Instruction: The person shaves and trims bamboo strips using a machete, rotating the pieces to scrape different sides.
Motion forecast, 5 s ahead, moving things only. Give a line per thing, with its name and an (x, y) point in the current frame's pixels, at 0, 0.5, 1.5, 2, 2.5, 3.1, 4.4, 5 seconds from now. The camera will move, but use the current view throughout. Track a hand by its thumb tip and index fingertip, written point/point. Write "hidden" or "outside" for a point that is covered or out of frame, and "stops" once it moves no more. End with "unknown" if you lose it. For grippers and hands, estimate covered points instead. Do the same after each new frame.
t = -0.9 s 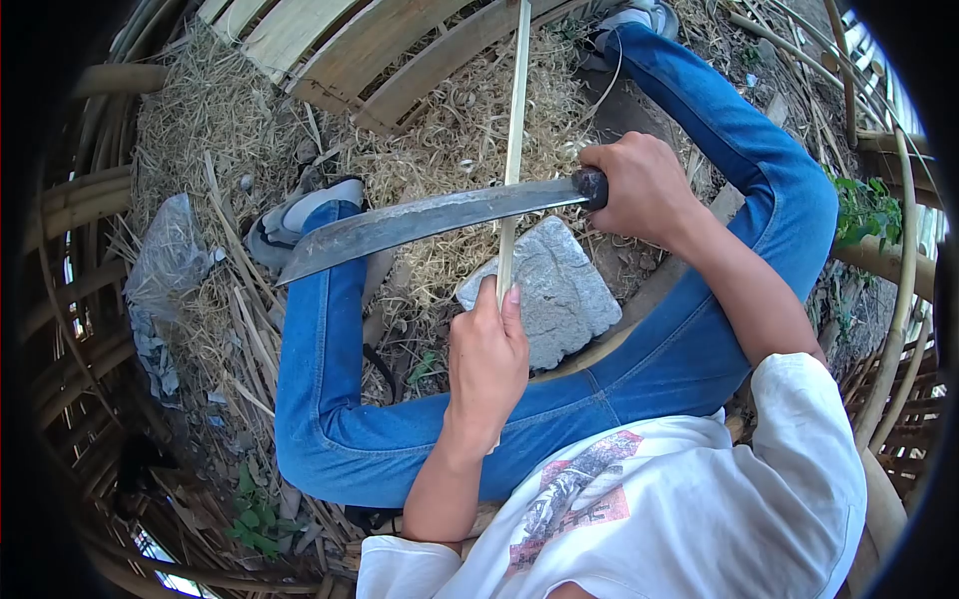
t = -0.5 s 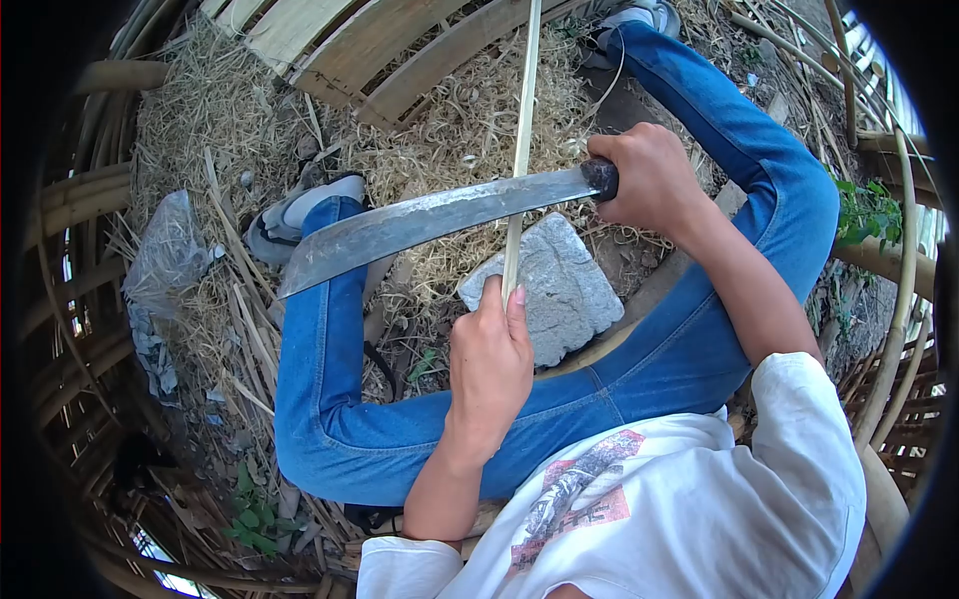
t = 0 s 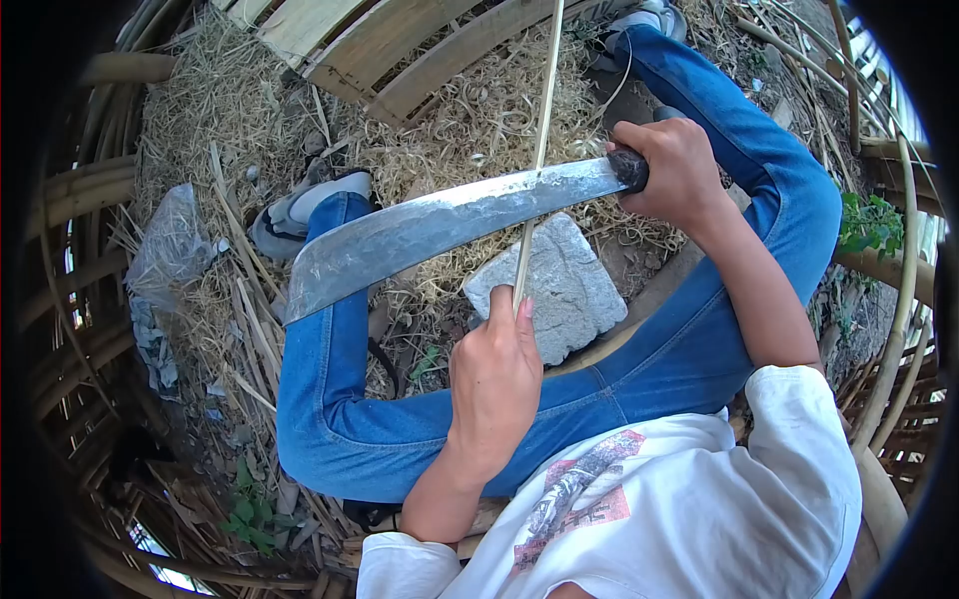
machete with black handle: (457, 217) (476, 216) (447, 187) (474, 148) (468, 179) (494, 6) (442, 147) (462, 186)
long pale bamboo strip: (529, 228) (543, 231) (523, 223) (554, 224) (536, 259) (437, 253) (526, 191) (540, 220)
left hand: (526, 304)/(516, 302) (542, 308)/(527, 314) (527, 288)/(519, 300) (548, 320)/(541, 320) (528, 355)/(523, 359) (454, 387)/(458, 389) (524, 272)/(518, 295) (552, 290)/(547, 321)
right hand: (625, 179)/(629, 159) (641, 165)/(646, 149) (613, 188)/(618, 173) (647, 145)/(651, 121) (637, 143)/(640, 127) (661, 74)/(652, 44) (617, 163)/(612, 153) (623, 183)/(622, 162)

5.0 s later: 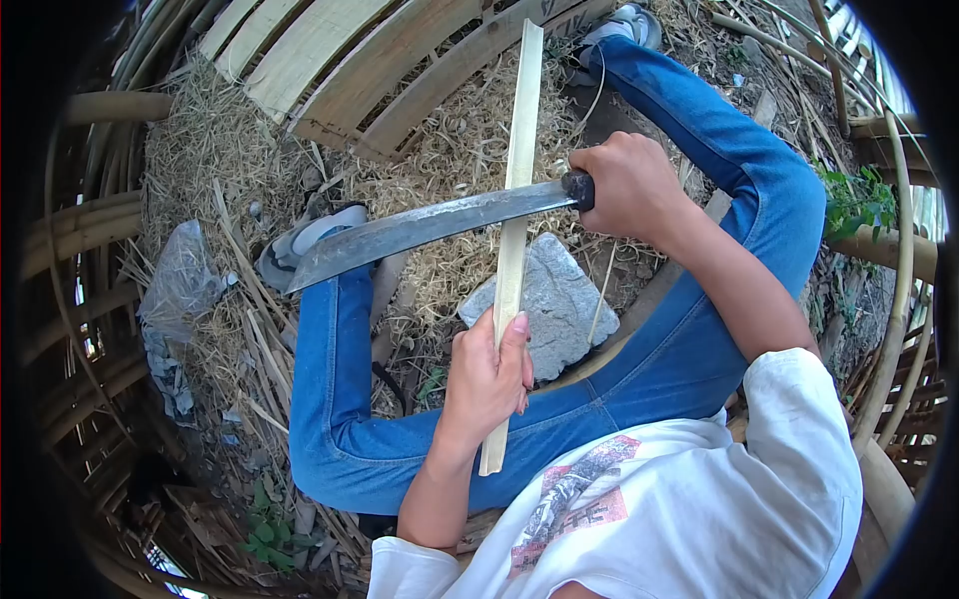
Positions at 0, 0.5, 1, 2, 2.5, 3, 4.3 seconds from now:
machete with black handle: (442, 220) (441, 228) (466, 137) (427, 177) (418, 251) (450, 169) (576, 33)
long pale bamboo strip: (512, 247) (513, 260) (509, 276) (446, 300) (470, 281) (499, 304) (483, 289)
left hand: (527, 313)/(526, 340) (517, 344)/(520, 362) (510, 382)/(512, 402) (463, 423)/(471, 441) (512, 400)/(486, 409) (527, 424)/(499, 433) (526, 451)/(506, 447)
right hand: (593, 202)/(592, 182) (599, 190)/(600, 167) (630, 139)/(624, 110) (603, 158)/(591, 138) (584, 223)/(577, 205) (614, 180)/(604, 159) (612, 114)/(635, 120)

